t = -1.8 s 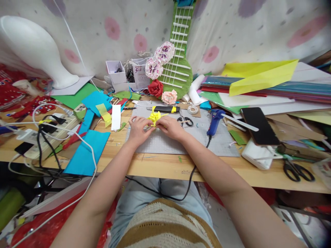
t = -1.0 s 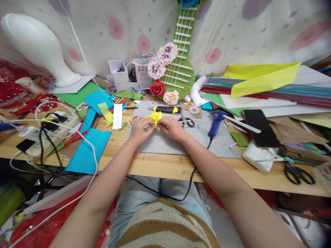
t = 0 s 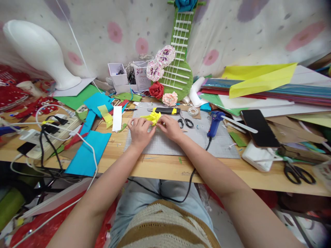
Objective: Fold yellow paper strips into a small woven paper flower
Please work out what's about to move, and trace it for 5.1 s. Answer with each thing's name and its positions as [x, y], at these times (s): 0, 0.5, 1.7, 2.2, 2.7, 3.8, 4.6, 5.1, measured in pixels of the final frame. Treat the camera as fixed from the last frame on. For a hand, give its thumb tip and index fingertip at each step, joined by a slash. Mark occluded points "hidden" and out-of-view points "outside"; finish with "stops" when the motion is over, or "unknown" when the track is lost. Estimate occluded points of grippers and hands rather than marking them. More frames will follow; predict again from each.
left hand: [155, 125]/[153, 124] [152, 125]/[151, 128] [155, 125]/[153, 123] [156, 125]/[153, 127] [155, 124]/[151, 128] [149, 121]/[148, 123] stops
right hand: [157, 124]/[158, 125] [157, 123]/[158, 124] [155, 122]/[158, 125] [157, 125]/[157, 126] [157, 126]/[157, 125] [161, 118]/[161, 118] [157, 121]/[155, 121] [153, 124]/[153, 123]

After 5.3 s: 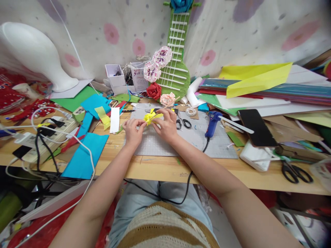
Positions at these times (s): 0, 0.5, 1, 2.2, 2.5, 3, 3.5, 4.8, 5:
yellow woven paper flower: [150, 117] [150, 118] [149, 120] [152, 122] [150, 118] [151, 121] [155, 125] [150, 117] [151, 119]
thin wooden stick: [154, 117] [154, 119] hidden hidden hidden hidden hidden [152, 124] [151, 125]
left hand: [145, 122]/[144, 124] [147, 123]/[145, 125] [149, 126]/[146, 125] [147, 125]/[146, 126] [144, 122]/[142, 125] [148, 128]/[147, 129] [146, 133]/[150, 123] [148, 126]/[142, 122] [146, 127]/[144, 122]
right hand: [152, 123]/[151, 122] [152, 123]/[152, 122] [151, 125]/[153, 125] [160, 120]/[159, 120] [160, 117]/[162, 115] [159, 120]/[156, 120] [163, 125]/[161, 121] [154, 125]/[152, 123] [154, 125]/[153, 125]

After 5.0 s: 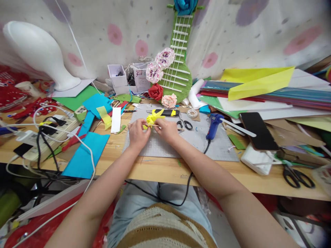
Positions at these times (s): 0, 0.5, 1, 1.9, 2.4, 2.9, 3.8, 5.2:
thin wooden stick: [152, 126] [151, 131] [151, 132] [153, 132] [153, 129] [153, 131] [153, 134] hidden
left hand: [147, 128]/[145, 123] [148, 128]/[148, 122] [148, 128]/[148, 128] [151, 130]/[152, 128] [150, 130]/[151, 130] [148, 130]/[149, 123] [154, 136]/[151, 131] [153, 133]/[148, 125]
right hand: [155, 126]/[155, 126] [156, 128]/[155, 126] [155, 128]/[155, 128] [156, 129]/[154, 127] [155, 130]/[154, 128] [163, 119]/[162, 121] [157, 131]/[157, 132] [162, 127]/[163, 128]

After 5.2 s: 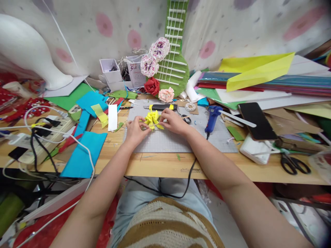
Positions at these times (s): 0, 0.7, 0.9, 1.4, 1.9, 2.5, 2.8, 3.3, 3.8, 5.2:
left hand: [151, 129]/[145, 121] [149, 130]/[149, 127] [150, 128]/[149, 125] [151, 128]/[149, 127] [151, 127]/[150, 124] [152, 128]/[150, 128] stops
right hand: [160, 123]/[161, 123] [158, 126]/[159, 126] [158, 126]/[160, 126] [158, 127]/[160, 127] [155, 127]/[160, 127] [154, 128]/[155, 125] [155, 127]/[155, 127] stops

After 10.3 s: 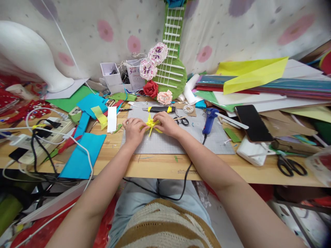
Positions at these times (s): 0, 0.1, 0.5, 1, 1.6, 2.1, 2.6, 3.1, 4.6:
right hand: [154, 126]/[153, 124] [153, 127]/[153, 124] [153, 125]/[153, 126] [152, 126]/[152, 126] [151, 126]/[150, 126] [150, 126]/[150, 128] [152, 127]/[152, 128] [153, 127]/[154, 129] [164, 128]/[163, 130]

